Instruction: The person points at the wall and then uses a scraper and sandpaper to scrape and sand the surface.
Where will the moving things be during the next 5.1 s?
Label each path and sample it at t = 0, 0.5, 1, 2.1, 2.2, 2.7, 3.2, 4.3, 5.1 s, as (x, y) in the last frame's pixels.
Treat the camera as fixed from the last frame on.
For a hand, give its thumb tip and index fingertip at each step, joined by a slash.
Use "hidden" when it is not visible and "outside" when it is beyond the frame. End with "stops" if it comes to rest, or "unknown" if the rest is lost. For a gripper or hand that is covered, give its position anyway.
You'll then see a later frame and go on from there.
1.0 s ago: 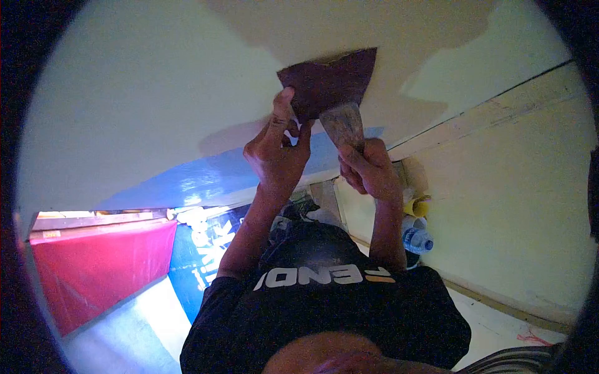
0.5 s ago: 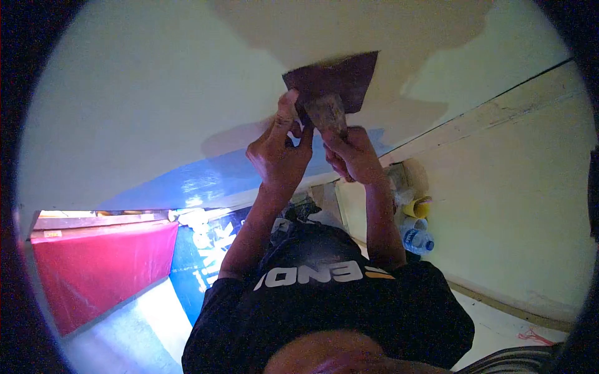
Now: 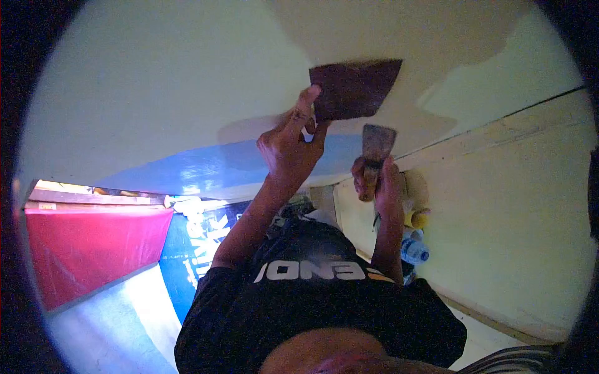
metal scraper with wooden handle: (374, 156) (356, 124) (350, 128) (348, 119) (347, 126) (354, 121) (354, 110) (355, 114) (358, 125)
right hand: (390, 157)/(357, 169) (346, 135)/(352, 132) (340, 140)/(357, 105) (337, 139)/(355, 103) (335, 136)/(352, 100) (342, 130)/(361, 96) (343, 127)/(361, 91) (341, 129)/(361, 92) (347, 131)/(365, 97)

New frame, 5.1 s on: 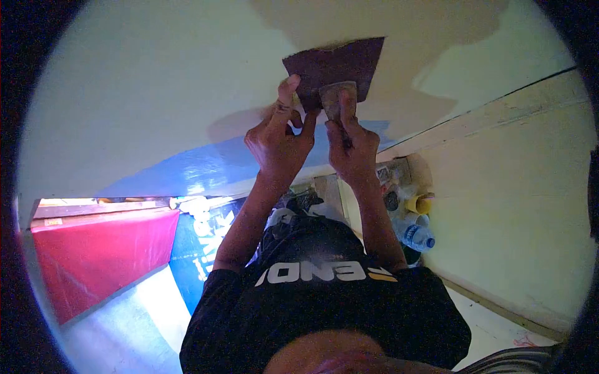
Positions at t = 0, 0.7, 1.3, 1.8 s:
dark maroon sandpaper sheet: (335, 74) (343, 67) (344, 55) (345, 60)
metal scraper with wooden handle: (341, 112) (351, 90) (353, 89) (366, 131)
left hand: (311, 108)/(289, 71) (323, 108)/(302, 72) (329, 103)/(306, 65) (326, 99)/(302, 59)
right hand: (330, 119)/(344, 83) (341, 112)/(352, 71) (344, 111)/(359, 73) (354, 142)/(375, 102)

